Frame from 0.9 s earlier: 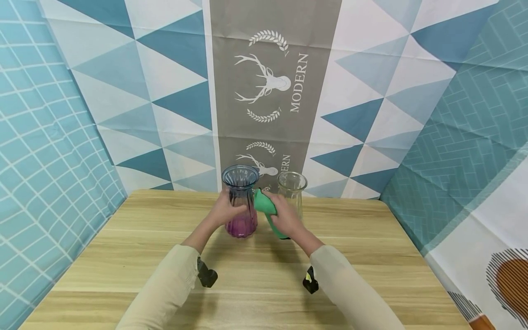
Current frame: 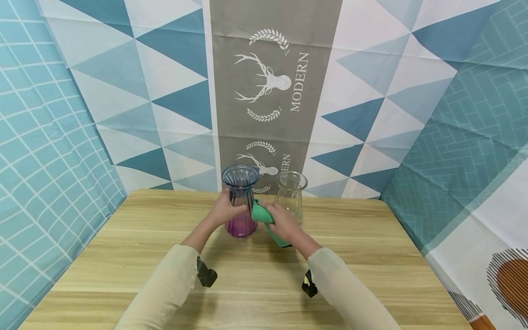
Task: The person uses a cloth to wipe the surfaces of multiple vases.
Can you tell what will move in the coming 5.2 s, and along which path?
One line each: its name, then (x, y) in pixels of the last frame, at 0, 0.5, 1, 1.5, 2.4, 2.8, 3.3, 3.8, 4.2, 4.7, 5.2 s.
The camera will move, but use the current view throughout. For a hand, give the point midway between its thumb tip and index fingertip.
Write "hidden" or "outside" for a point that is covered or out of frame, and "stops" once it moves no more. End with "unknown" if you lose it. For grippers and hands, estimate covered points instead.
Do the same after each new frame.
green cleaning cloth: (266, 218) (268, 229) (272, 223) (269, 211) (268, 222) (269, 228) (272, 221) (271, 209) (270, 204) (267, 203) (266, 210)
right hand: (258, 213) (260, 227) (264, 219) (262, 206) (260, 218) (261, 224) (264, 217) (265, 204) (265, 199) (261, 197) (259, 205)

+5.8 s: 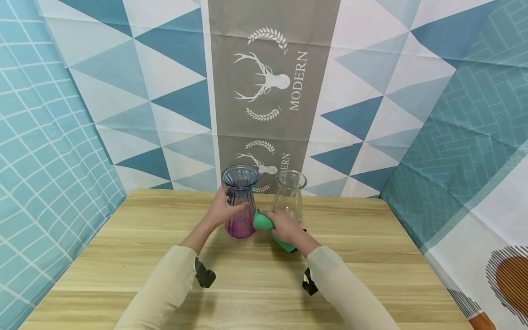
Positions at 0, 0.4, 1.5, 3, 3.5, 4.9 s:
green cleaning cloth: (268, 225) (270, 228) (267, 201) (270, 226) (269, 208) (269, 228)
right hand: (260, 222) (262, 225) (261, 196) (263, 223) (263, 203) (260, 225)

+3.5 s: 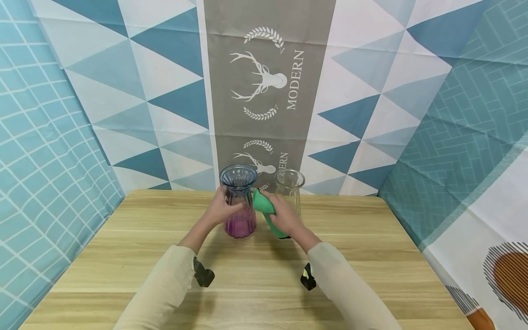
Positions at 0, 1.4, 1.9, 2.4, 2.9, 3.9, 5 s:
green cleaning cloth: (267, 207) (267, 227) (269, 217) (265, 206) (264, 210) (269, 225) (264, 206)
right hand: (261, 203) (258, 224) (261, 213) (259, 201) (258, 204) (261, 222) (258, 201)

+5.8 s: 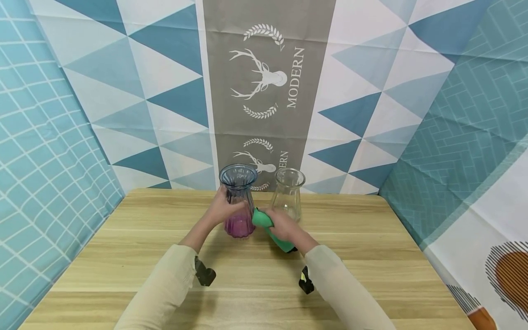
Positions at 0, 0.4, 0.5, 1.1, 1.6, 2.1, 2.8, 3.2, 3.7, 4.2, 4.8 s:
green cleaning cloth: (266, 222) (268, 223) (269, 221) (267, 205) (263, 208) (266, 221) (267, 207) (267, 202) (263, 205) (265, 215) (267, 227)
right hand: (259, 220) (261, 221) (262, 218) (261, 199) (257, 203) (259, 217) (262, 202) (261, 196) (257, 200) (257, 210) (259, 224)

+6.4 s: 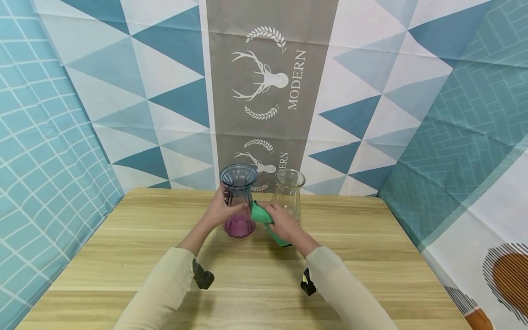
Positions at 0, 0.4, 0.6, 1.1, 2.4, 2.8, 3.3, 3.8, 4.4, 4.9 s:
green cleaning cloth: (266, 218) (267, 226) (267, 228) (267, 230) (270, 208) (266, 201) (264, 207) (266, 219) (266, 232) (267, 234)
right hand: (257, 214) (259, 222) (259, 225) (260, 229) (264, 202) (260, 195) (257, 202) (257, 215) (260, 230) (261, 231)

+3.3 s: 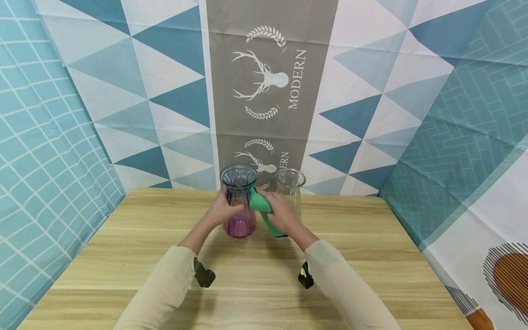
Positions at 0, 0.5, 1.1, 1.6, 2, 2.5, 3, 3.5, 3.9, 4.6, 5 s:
green cleaning cloth: (264, 206) (266, 219) (266, 231) (267, 233) (271, 220) (270, 205) (267, 201) (263, 201) (264, 208) (266, 225) (266, 232)
right hand: (257, 201) (258, 215) (260, 229) (262, 230) (263, 216) (264, 200) (261, 195) (257, 196) (257, 203) (258, 224) (260, 229)

